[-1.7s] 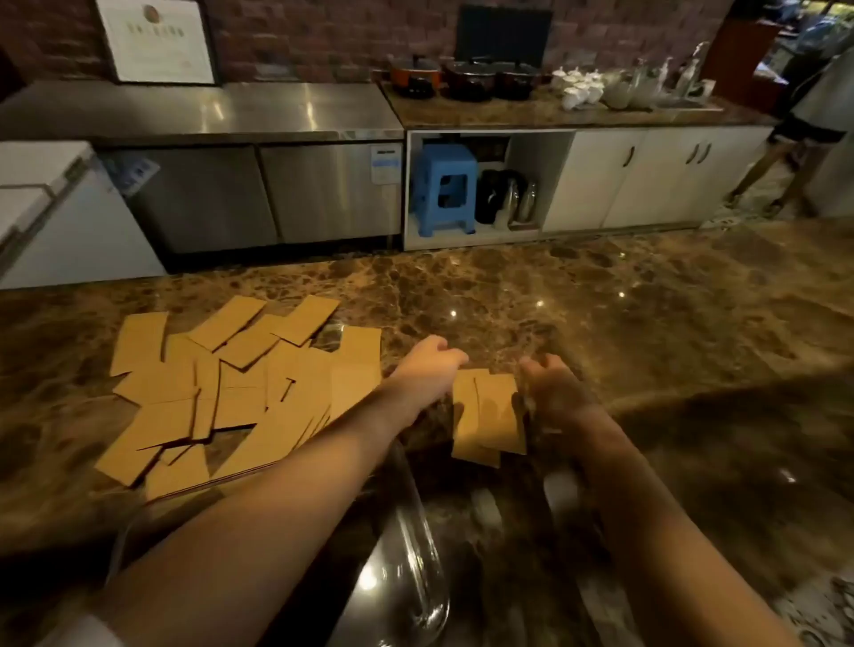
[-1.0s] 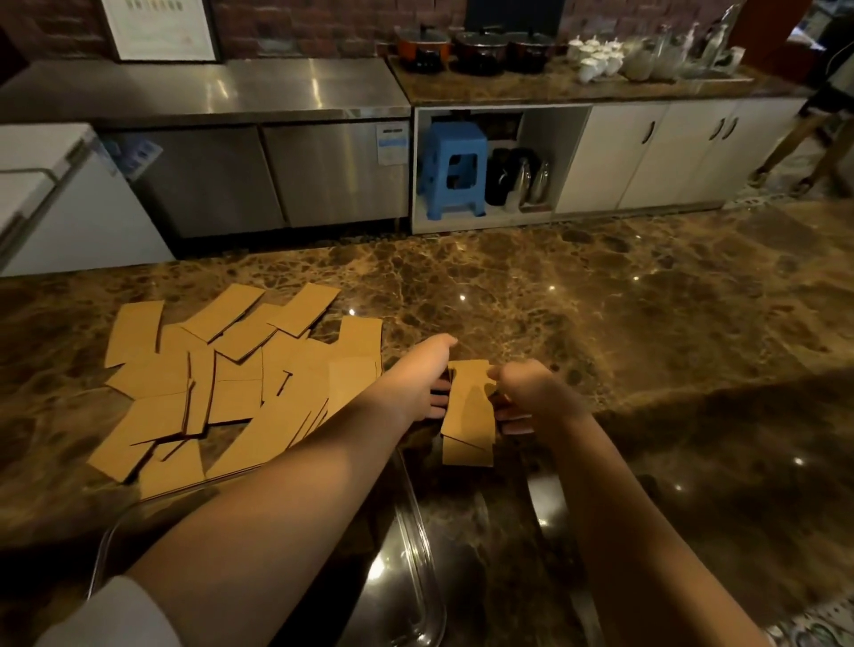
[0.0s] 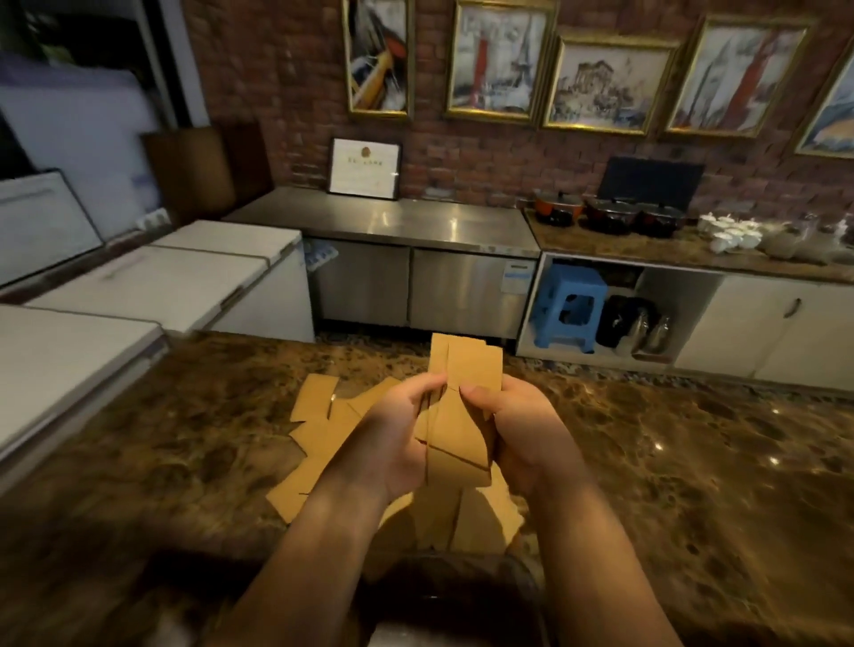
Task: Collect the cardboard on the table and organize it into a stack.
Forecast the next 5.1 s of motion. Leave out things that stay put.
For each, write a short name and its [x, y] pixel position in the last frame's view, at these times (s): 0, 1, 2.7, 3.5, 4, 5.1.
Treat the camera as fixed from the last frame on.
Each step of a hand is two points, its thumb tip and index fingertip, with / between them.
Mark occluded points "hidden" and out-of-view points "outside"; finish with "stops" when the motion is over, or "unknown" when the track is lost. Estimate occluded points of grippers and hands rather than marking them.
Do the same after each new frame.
stack of brown cardboard sleeves: [460, 408] [370, 361] [428, 401] [377, 464] [383, 461] [399, 369]
bunch of brown cardboard sleeves: [490, 514] [490, 514] [490, 514] [490, 514] [487, 494] [454, 398]
left hand: [443, 376]/[466, 379] [366, 347]/[378, 336] [442, 414]/[419, 386] [381, 424]/[395, 414] [384, 417]/[399, 416] [414, 357]/[399, 347]
right hand: [461, 383]/[458, 377] [458, 334]/[472, 330] [445, 373]/[462, 378] [480, 448]/[502, 468] [480, 478]/[488, 469] [471, 381]/[474, 374]

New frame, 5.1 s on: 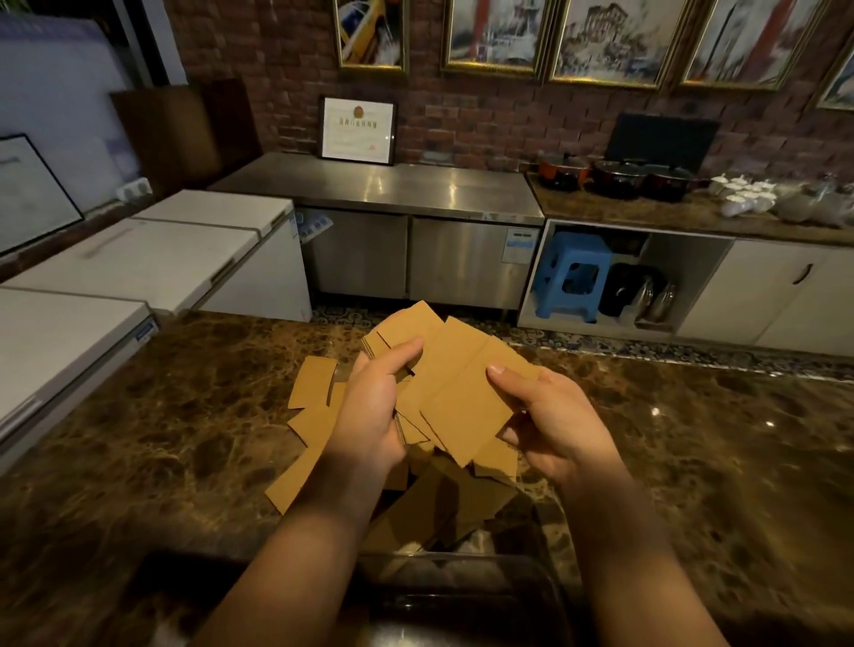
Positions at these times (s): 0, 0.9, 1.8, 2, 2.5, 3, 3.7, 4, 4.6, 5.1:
stack of brown cardboard sleeves: [404, 358] [405, 388] [387, 421] [388, 405] [392, 402] [398, 381] [419, 435] [402, 416] [403, 410] [407, 407]
bunch of brown cardboard sleeves: [470, 394] [481, 407] [455, 404] [458, 393] [505, 391] [487, 423] [507, 404] [497, 391] [472, 401] [486, 359]
left hand: [421, 344]/[404, 333] [410, 347]/[402, 336] [417, 384]/[437, 355] [402, 375]/[427, 339] [394, 365]/[429, 325] [395, 336]/[395, 315] [433, 429]/[466, 367] [430, 370]/[428, 339] [372, 334]/[418, 341] [387, 332]/[414, 336]
right hand: [486, 370]/[488, 362] [483, 369]/[480, 358] [471, 431]/[438, 417] [485, 408]/[459, 394] [518, 352]/[514, 330] [487, 383]/[486, 359] [494, 362]/[489, 339] [501, 364]/[499, 341] [486, 366]/[481, 344] [500, 348]/[506, 316]

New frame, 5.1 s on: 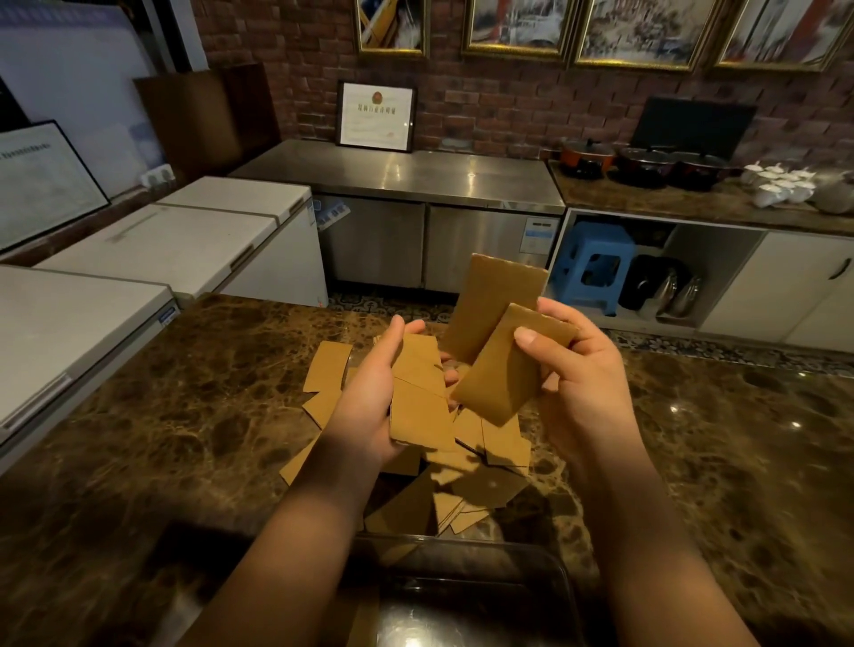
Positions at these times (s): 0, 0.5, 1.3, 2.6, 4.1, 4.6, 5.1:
stack of brown cardboard sleeves: [420, 392] [428, 378] [425, 400] [434, 379] [414, 415] [419, 402] [429, 403]
bunch of brown cardboard sleeves: [503, 340] [477, 384] [483, 372] hidden hidden hidden hidden
pair of brown cardboard sleeves: [504, 440] [504, 440] [504, 440] hidden [509, 402] [499, 368] [493, 378]
left hand: [401, 316]/[429, 322] [438, 351]/[435, 302] [428, 330]/[437, 341] [420, 314]/[438, 312] [412, 361]/[411, 352] [427, 339]/[417, 331] [415, 348]/[435, 345]
right hand: [516, 335]/[523, 301] [486, 401]/[460, 392] [513, 362]/[527, 347] [441, 442]/[436, 422] [501, 388]/[513, 375] [486, 362]/[488, 351] [494, 369]/[469, 364]

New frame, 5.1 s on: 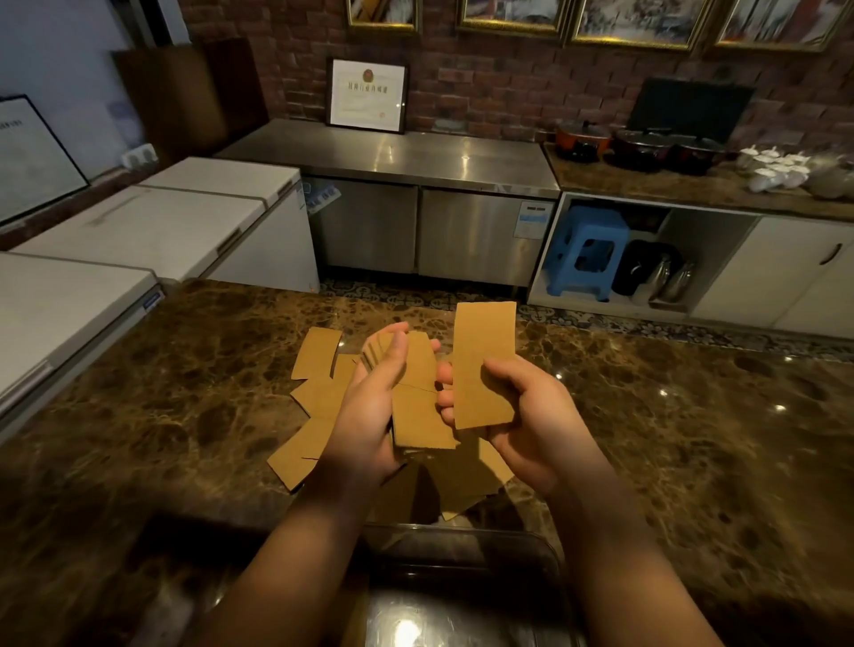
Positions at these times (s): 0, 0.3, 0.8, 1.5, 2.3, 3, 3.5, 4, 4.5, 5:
stack of brown cardboard sleeves: [418, 391] [415, 383] [378, 403] [328, 392] [330, 396] [375, 385] [385, 392] [408, 392] [397, 368] [399, 386]
pair of brown cardboard sleeves: [484, 364] [457, 370] hidden hidden hidden hidden hidden hidden hidden hidden
small bunch of brown cardboard sleeves: [455, 362] [455, 362] [455, 362] [456, 349] [388, 495] [483, 387] [496, 353] [474, 399] [482, 411] [483, 415]
left hand: [403, 334]/[425, 331] [377, 326]/[407, 319] [377, 350]/[382, 353] [329, 357]/[331, 335] [331, 354]/[341, 348] [371, 339]/[374, 319] [385, 342]/[393, 325] [408, 374]/[413, 320] [398, 352]/[373, 302] [392, 325]/[423, 334]
right hand: [485, 355]/[459, 350] [464, 372]/[444, 350] [460, 355]/[468, 347] [446, 358]/[472, 350] [419, 515]/[388, 481] [481, 383]/[476, 369] [493, 368]/[497, 337] [450, 411]/[441, 387] [460, 396]/[466, 373] [489, 403]/[478, 381]

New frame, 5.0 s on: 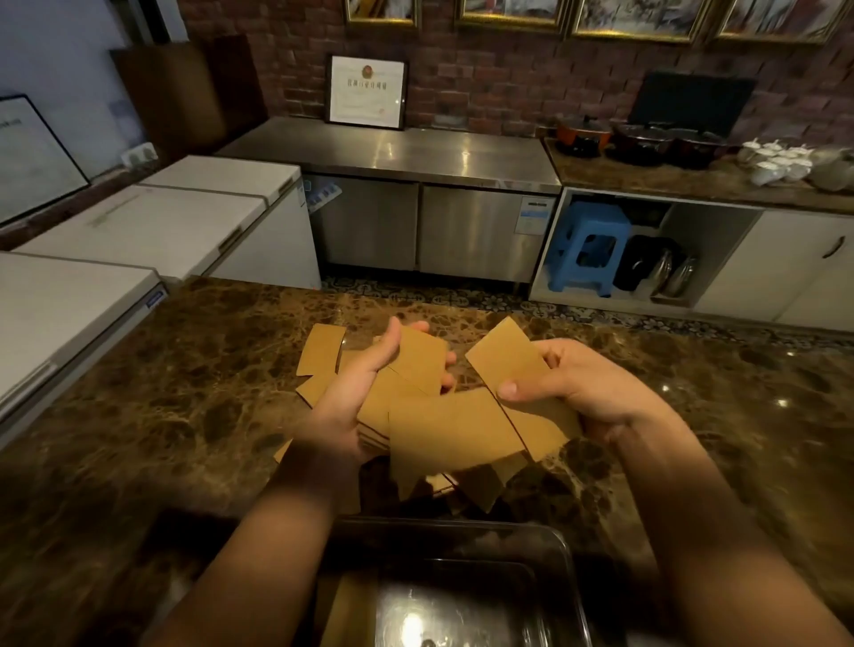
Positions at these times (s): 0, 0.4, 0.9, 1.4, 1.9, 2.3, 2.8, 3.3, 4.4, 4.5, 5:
stack of brown cardboard sleeves: [407, 380] [436, 418] [420, 386] [440, 382] [454, 356] [531, 362] [608, 436] [591, 466] [597, 455] [593, 453] [570, 430]
small bunch of brown cardboard sleeves: [494, 407] [485, 341] [477, 366] hidden hidden hidden hidden hidden hidden hidden hidden
left hand: [400, 319]/[430, 328] [461, 372]/[491, 383] [409, 320]/[434, 315] [439, 340]/[453, 307] [449, 337]/[426, 287] [518, 346]/[473, 291] [585, 379]/[583, 406] [574, 428]/[584, 415] [569, 380]/[576, 381] [576, 374]/[564, 375] [594, 447]/[536, 322]
right hand: [498, 396]/[486, 375] [459, 338]/[459, 327] [455, 383]/[454, 365] [465, 405]/[430, 376] [481, 392]/[457, 387] [534, 389]/[564, 359] [598, 440]/[641, 428] [626, 455]/[643, 433] [586, 475]/[650, 419] [586, 472]/[637, 417] [571, 477]/[571, 401]

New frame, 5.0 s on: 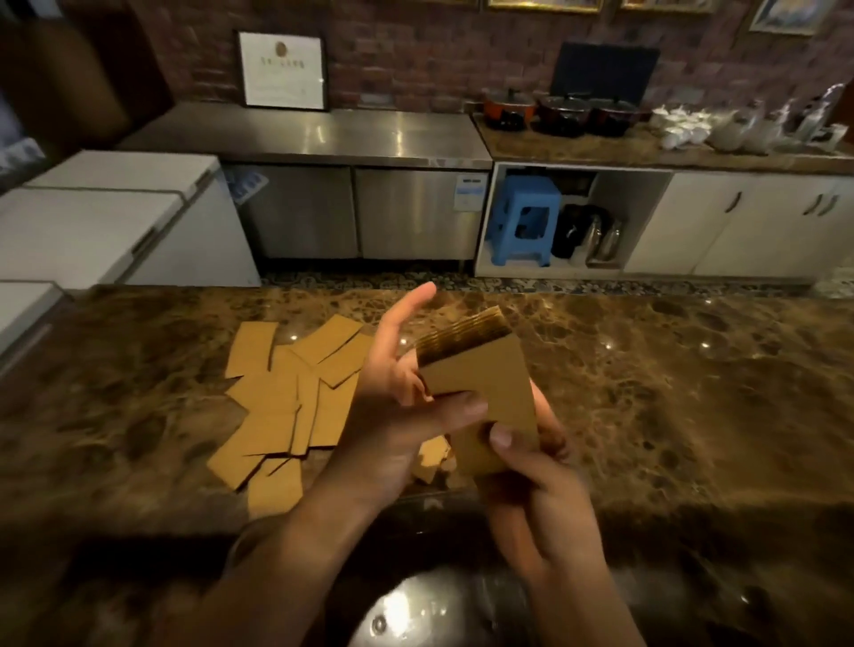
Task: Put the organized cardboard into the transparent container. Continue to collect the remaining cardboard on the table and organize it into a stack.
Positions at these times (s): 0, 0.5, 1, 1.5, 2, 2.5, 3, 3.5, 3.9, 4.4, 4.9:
stack of brown cardboard sleeves: [479, 394] [371, 521] [349, 624] [294, 638] outside outside stops
fanned bunch of brown cardboard sleeves: [416, 416] [416, 416] [416, 416] [416, 416] [416, 416] [416, 416] [414, 422] [470, 367] [477, 325] [457, 333] [430, 308]
single brown cardboard sleeve: hidden hidden [396, 443] [396, 443] [396, 443] [396, 443] [409, 437] [416, 387] [401, 348] [372, 341] [380, 300]
left hand: [494, 406]/[440, 294] [369, 551]/[317, 414] [162, 603]/[174, 524] [149, 608]/[247, 545] [161, 625]/[256, 623] [314, 489]/[318, 438] [367, 406]/[370, 408] [371, 339]/[376, 347] [391, 333]/[403, 325] [369, 352]/[355, 328] [347, 307]/[351, 301]
right hand: [478, 437]/[485, 366] [354, 591]/[363, 506] outside/[341, 557] [279, 642]/[287, 622] outside [409, 421]/[424, 389] [382, 440]/[432, 398] [463, 358]/[460, 345] [466, 320]/[465, 304] [452, 324]/[444, 306] [431, 301]/[446, 272]

